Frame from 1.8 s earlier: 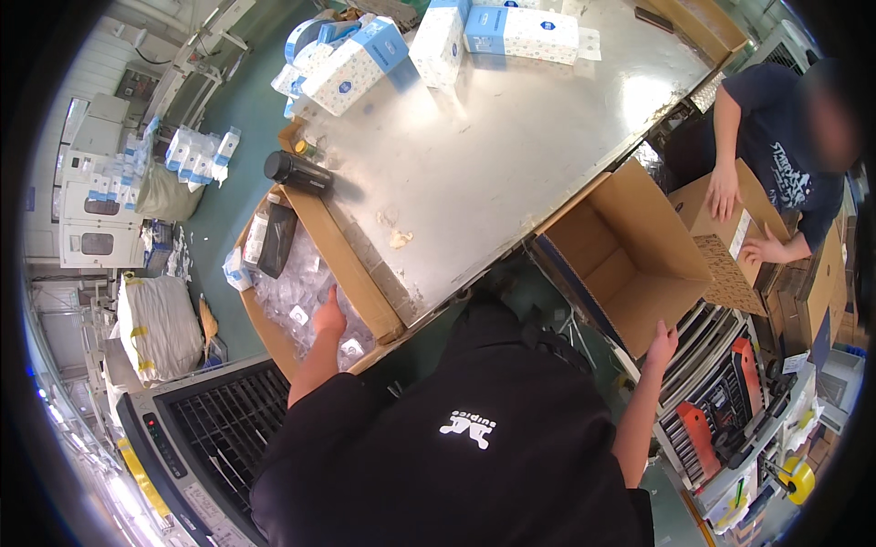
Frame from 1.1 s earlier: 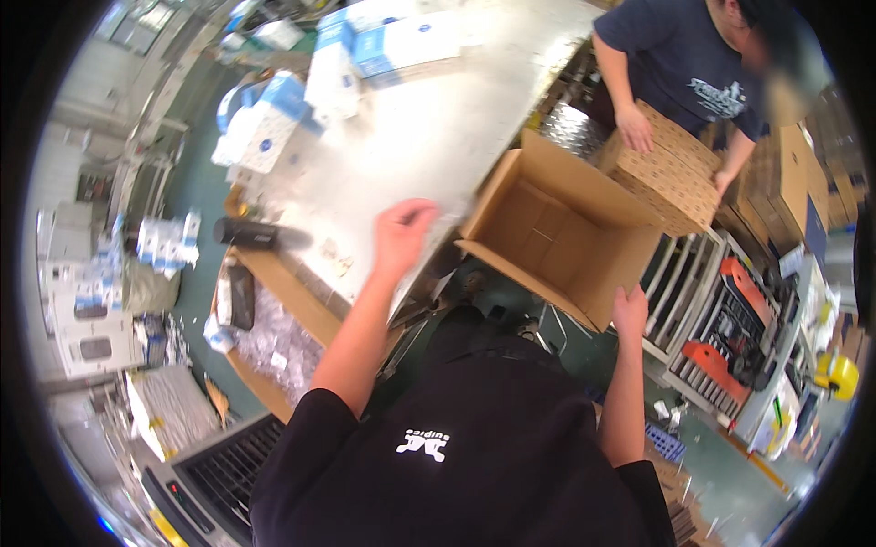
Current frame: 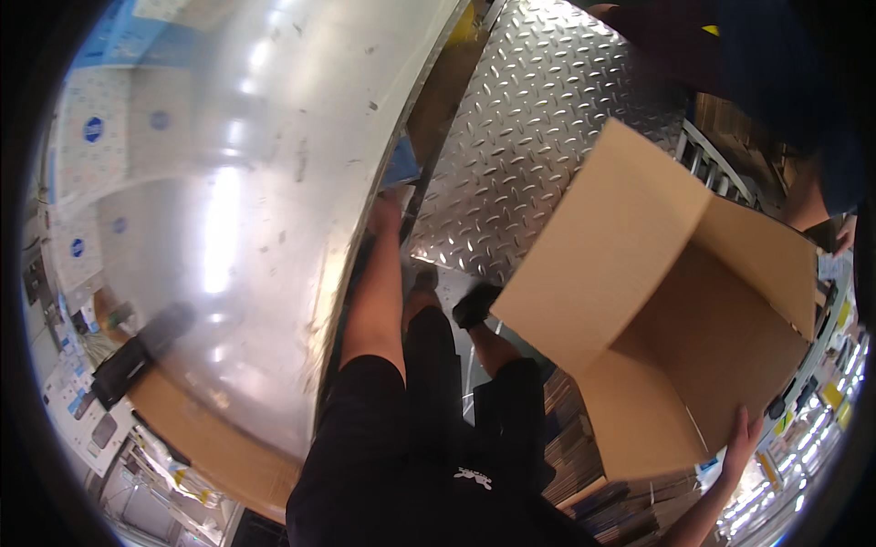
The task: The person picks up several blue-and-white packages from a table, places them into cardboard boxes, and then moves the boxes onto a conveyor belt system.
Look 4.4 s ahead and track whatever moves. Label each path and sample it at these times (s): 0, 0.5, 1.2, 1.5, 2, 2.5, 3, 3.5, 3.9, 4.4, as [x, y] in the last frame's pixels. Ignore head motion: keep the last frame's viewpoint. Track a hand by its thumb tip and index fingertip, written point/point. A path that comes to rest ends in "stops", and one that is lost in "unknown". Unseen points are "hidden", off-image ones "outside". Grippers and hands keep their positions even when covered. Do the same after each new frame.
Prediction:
open cardboard box: [671, 315] [675, 317] [627, 237] [602, 287] hidden hidden hidden [631, 333] [624, 335] [589, 320]
blue-and-white tissue package: [398, 167] [411, 163] [387, 384] outside hidden hidden hidden [671, 364] [565, 332] outside
blue-and-white tissue package: [96, 123] [96, 123] [96, 123] [96, 123] [96, 123] [96, 123] [96, 123] [96, 123] [96, 123] [110, 157]
left hand: [382, 188]/[359, 185] [363, 187]/[361, 194] [367, 366]/[369, 375] [343, 511]/[347, 525] [253, 533]/[272, 540] outside unknown
right hand: [747, 408]/[752, 395] [753, 399]/[761, 386] [745, 345]/[742, 327] [714, 377]/[748, 342] unknown

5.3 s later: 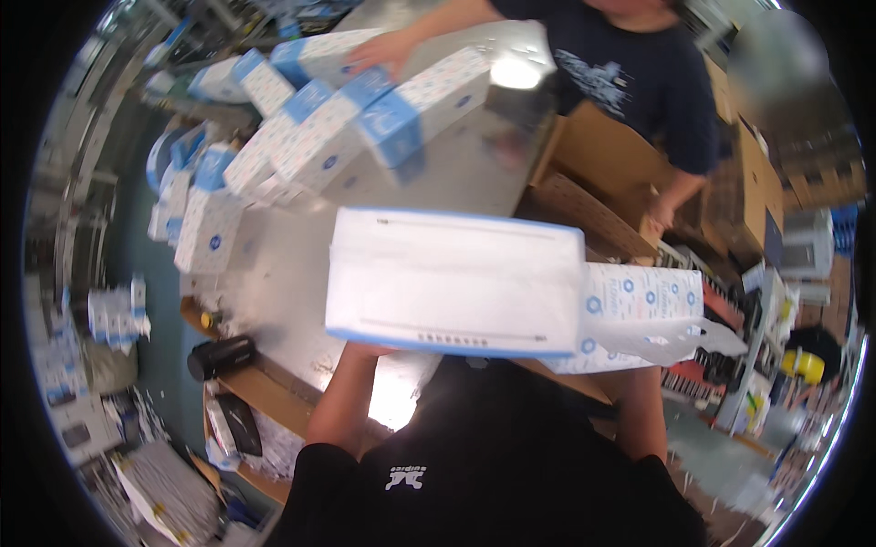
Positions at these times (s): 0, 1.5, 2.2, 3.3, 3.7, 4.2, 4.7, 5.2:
blue-and-white tissue package: [454, 283] [549, 329] hidden hidden hidden hidden hidden hidden
blue-and-white tissue package: [632, 317] [578, 286] [570, 287] hidden hidden hidden hidden hidden
blue-and-white tissue package: [208, 219] [208, 219] [208, 219] [212, 199] [215, 203] [337, 216] [355, 215] [460, 250]
blue-and-white tissue package: [278, 137] [278, 137] [294, 152] [393, 185] [393, 185] [384, 202] [450, 198] [560, 285]
blue-and-white tissue package: [335, 130] [335, 130] [315, 93] [400, 173] [375, 175] [384, 176] [536, 200] [686, 347]
left hand: [419, 332]/[401, 273] [533, 319]/[547, 310] [309, 147]/[291, 114] [263, 177]/[236, 149] [228, 193]/[212, 174] [330, 212]/[343, 228] [388, 265]/[386, 230] [475, 314]/[472, 261]
right hand: [619, 314]/[630, 270] [571, 313]/[579, 286] [551, 295]/[549, 288] [435, 185]/[468, 152] [407, 200]/[441, 139] [429, 204]/[436, 189] [525, 266]/[530, 209] [588, 359]/[610, 316]

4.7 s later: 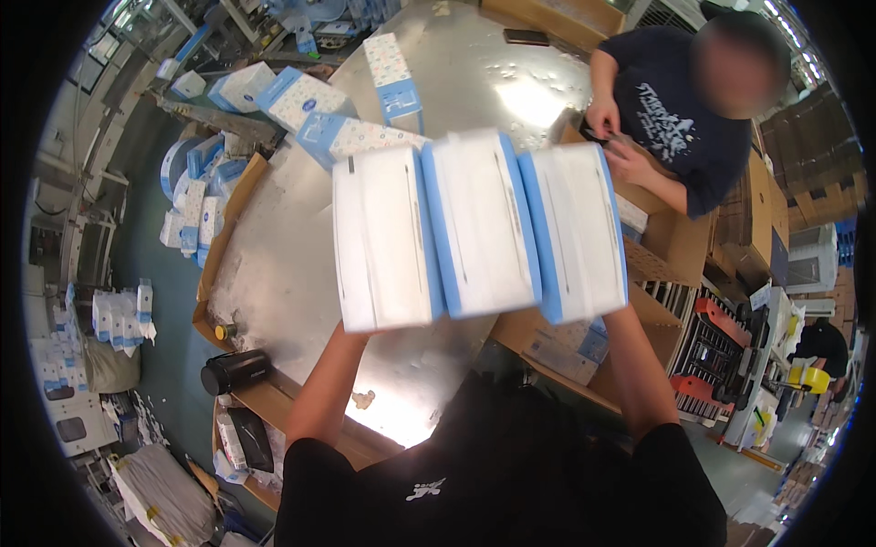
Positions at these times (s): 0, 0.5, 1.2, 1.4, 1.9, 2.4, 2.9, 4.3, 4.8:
blue-and-white tissue package: [386, 239] [496, 278] [392, 302] [383, 290] [379, 319] [368, 316] [384, 322] [215, 294] [214, 285]
blue-and-white tissue package: [479, 226] [584, 310] [442, 299] [445, 305] [439, 347] stops
blue-and-white tissue package: [575, 232] [685, 357] [497, 305] [464, 285] [464, 285] [464, 285] [464, 285] [464, 285] [489, 286]
left hand: [416, 290]/[411, 255] [508, 339]/[503, 288] [421, 327]/[385, 282] [392, 310]/[344, 269] [369, 389]/[329, 345] [368, 375]/[346, 341] [358, 398]/[327, 345] [223, 296]/[180, 298] [295, 288]/[253, 274]
right hand: [551, 293]/[556, 238] [607, 380]/[628, 339] [497, 311]/[508, 271] [432, 301]/[432, 254] [426, 338]/[427, 260] [416, 336]/[410, 283] [403, 351]/[427, 242] [464, 297]/[474, 251] [499, 308]/[530, 261]

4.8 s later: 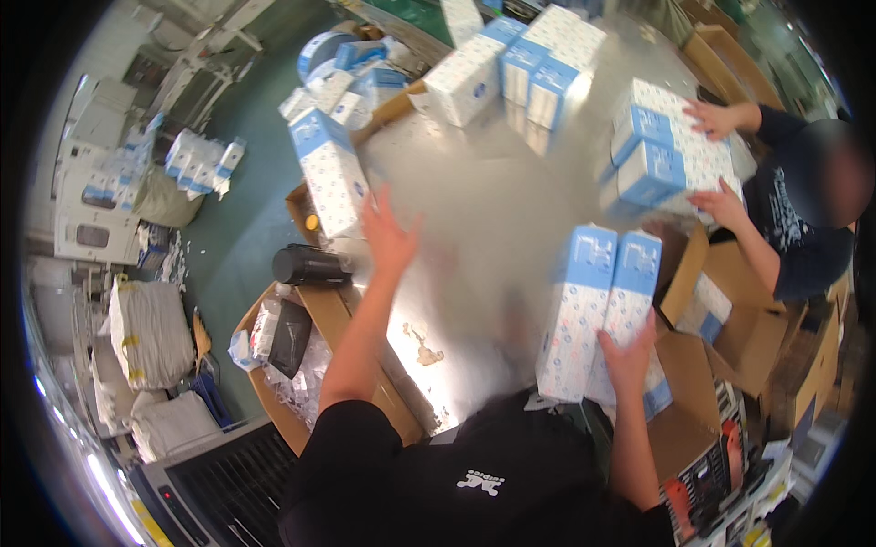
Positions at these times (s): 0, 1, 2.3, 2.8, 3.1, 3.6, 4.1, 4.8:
blue-and-white tissue package: [576, 312] [657, 359] [626, 416] stops
blue-and-white tissue package: [624, 315] [749, 415] [739, 488] [741, 492] [728, 491] [719, 496] [719, 491] [715, 468]
left hand: [422, 223]/[386, 189] [617, 350]/[643, 291] outside [713, 487]/[743, 441] [714, 498]/[744, 457] [708, 508]/[736, 465] [702, 471]/[710, 470] [695, 460]/[693, 473]
right hand: [604, 336]/[650, 307] [687, 442]/[724, 406] [727, 492]/[754, 483] [731, 473]/[741, 462] [725, 457]/[729, 453] [718, 462]/[725, 459] [716, 465]/[729, 464] [703, 437]/[715, 432]

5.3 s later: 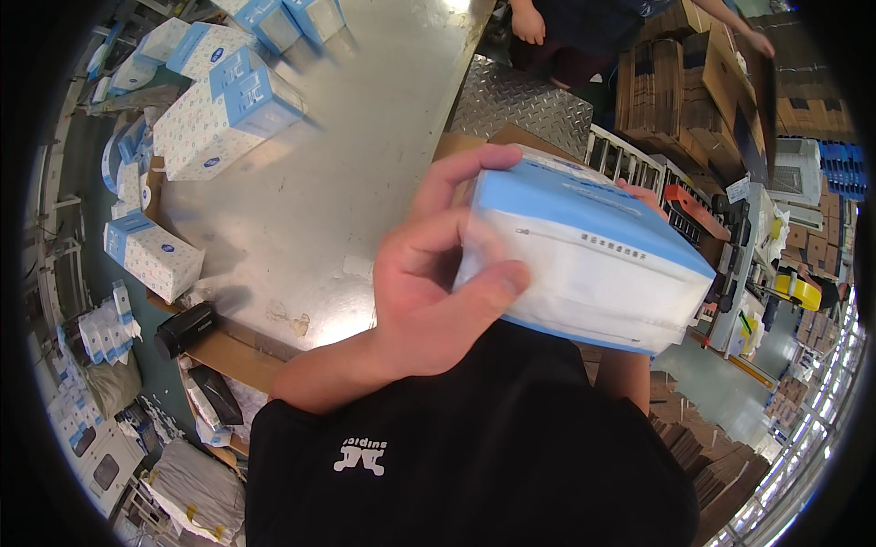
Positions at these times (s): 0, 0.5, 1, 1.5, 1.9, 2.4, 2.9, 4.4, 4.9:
open cardboard box: [493, 157] [493, 157] [493, 157] [493, 157] [548, 229] [533, 212] [552, 235] [683, 219] [690, 241]
blue-and-white tissue package: [586, 253] [578, 206] [522, 218] [533, 220] [543, 222] [543, 222] hidden hidden hidden
blue-and-white tissue package: [230, 126] [230, 126] [218, 136] [492, 198] [558, 199] [545, 186] hidden hidden hidden
left hand: [502, 266]/[499, 277] [387, 150]/[392, 140] [265, 152]/[269, 105] [434, 235]/[437, 92] [488, 208]/[479, 154] [474, 182]/[438, 159] [537, 257]/[539, 239] [664, 212]/[656, 201] [403, 221]/[385, 204]
right hand: [598, 223]/[614, 200] [593, 217]/[606, 184] [538, 240]/[538, 210] [533, 235]/[598, 147] [582, 244]/[577, 211] [546, 278]/[568, 241] [555, 314]/[554, 281] [672, 211]/[689, 204] [632, 249]/[646, 240]

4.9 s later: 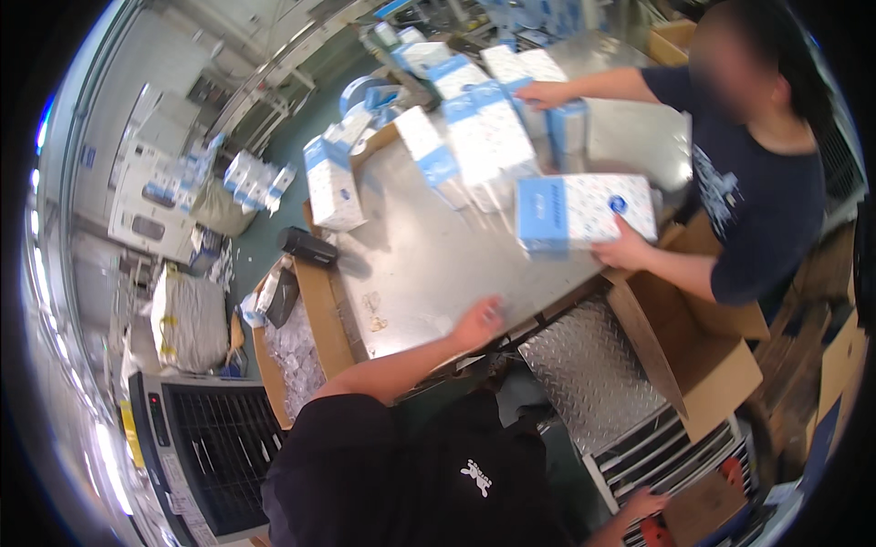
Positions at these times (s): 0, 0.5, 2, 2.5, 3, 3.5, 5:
blue-and-white tissue package: [333, 183] [318, 189] [296, 129] hidden hidden hidden hidden
left hand: [496, 328]/[495, 306] [339, 207]/[319, 211] [327, 172]/[300, 153] [495, 338]/[511, 316] [544, 423]/[565, 427] [542, 464]/[557, 474] [548, 355]/[579, 303]
right hand: [654, 485]/[671, 485] [575, 426]/[582, 417] [559, 421]/[565, 414] [542, 455]/[548, 451] unknown

